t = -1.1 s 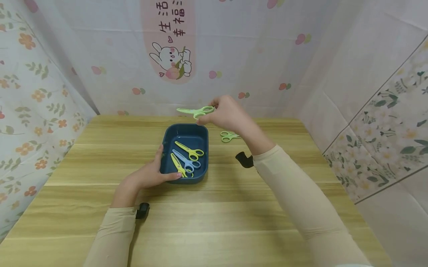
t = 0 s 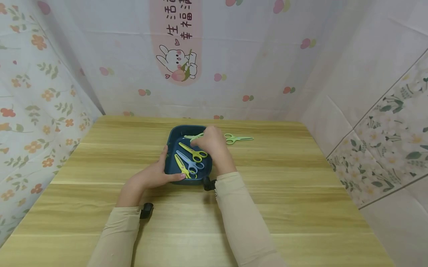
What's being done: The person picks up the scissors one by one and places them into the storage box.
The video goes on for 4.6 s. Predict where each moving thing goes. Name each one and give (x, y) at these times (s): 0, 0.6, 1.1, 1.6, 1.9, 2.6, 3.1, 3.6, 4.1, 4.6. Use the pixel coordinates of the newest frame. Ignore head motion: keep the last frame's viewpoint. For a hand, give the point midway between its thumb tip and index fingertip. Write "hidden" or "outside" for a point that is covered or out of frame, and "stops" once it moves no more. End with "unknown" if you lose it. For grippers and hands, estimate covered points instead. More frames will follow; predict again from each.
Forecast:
light green scissors: (237, 139) (237, 139) (237, 139) (237, 139) (237, 139) (237, 139) (242, 136) (246, 139) (252, 149) (253, 150)
right hand: (198, 144) (202, 134) (207, 112) (222, 117) (230, 127) (229, 139) (228, 145) (238, 153) (251, 161) (256, 156)

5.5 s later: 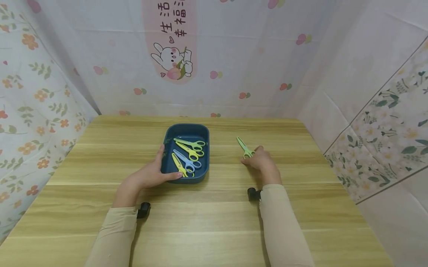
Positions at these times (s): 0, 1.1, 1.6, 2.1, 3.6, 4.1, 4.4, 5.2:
light green scissors: (245, 148) (246, 146) (246, 140) (246, 129) (191, 123) hidden hidden (174, 155)
right hand: (251, 157) (252, 153) (251, 143) (252, 134) (195, 133) (188, 144) (185, 145) (194, 144)

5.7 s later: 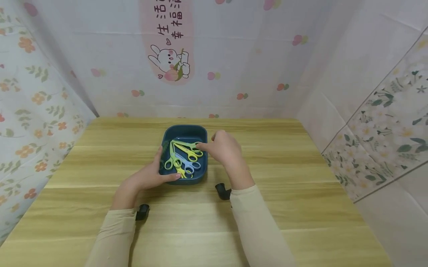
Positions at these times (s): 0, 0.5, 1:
right hand: (205, 147) (223, 142) (231, 150)

